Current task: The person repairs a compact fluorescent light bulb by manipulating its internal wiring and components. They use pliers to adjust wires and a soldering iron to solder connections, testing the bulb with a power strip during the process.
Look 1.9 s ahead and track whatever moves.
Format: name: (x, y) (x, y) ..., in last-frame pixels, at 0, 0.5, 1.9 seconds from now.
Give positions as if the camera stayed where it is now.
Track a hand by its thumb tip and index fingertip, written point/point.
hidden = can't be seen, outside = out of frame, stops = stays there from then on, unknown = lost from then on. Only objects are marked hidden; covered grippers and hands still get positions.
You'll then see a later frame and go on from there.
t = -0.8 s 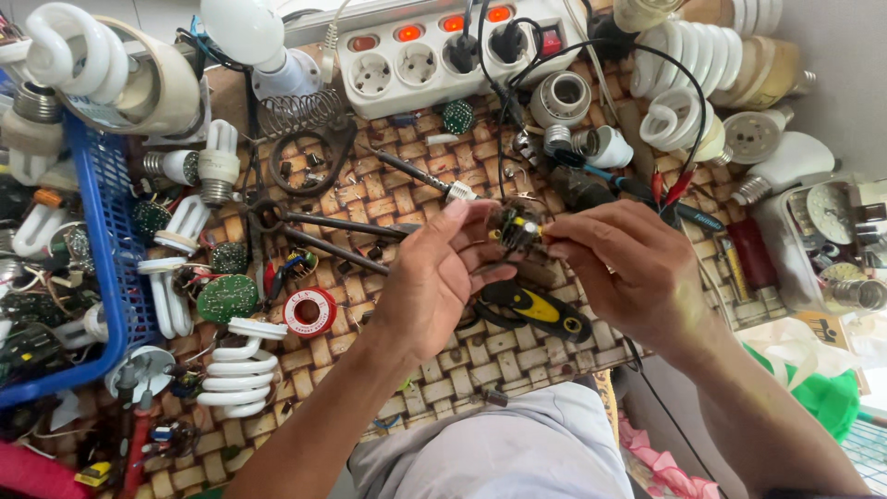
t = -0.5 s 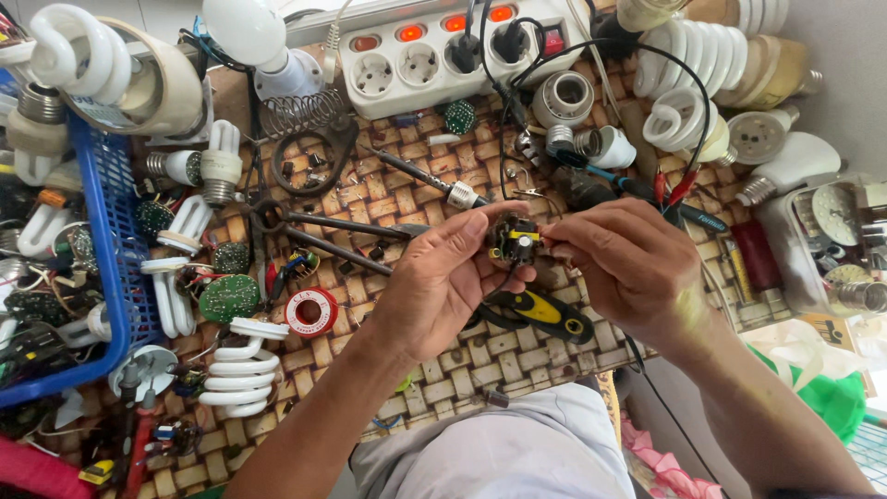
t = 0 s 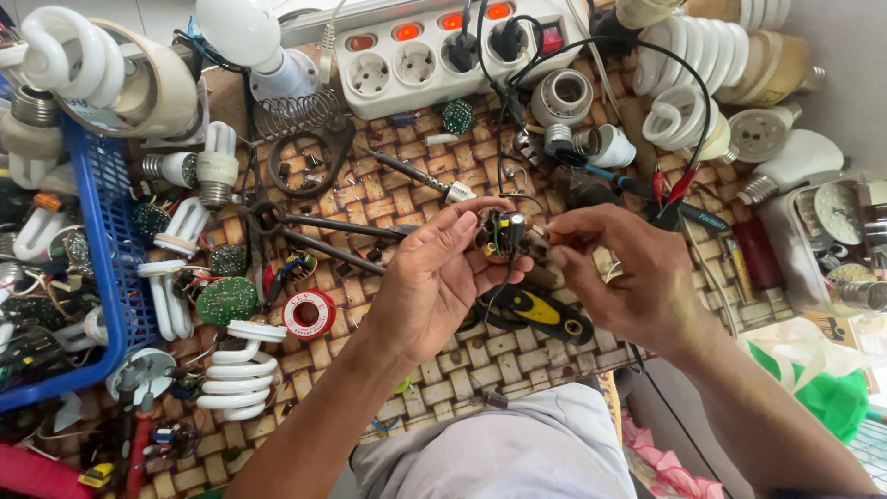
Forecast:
small round bulb circuit board with yellow transformer and wires: (503, 236) (503, 234) (479, 221)
left hand: (472, 220)/(504, 208) (471, 218)/(506, 208) (453, 206)/(488, 215)
right hand: (554, 252)/(559, 227) (544, 255)/(544, 237) (499, 256)/(498, 235)

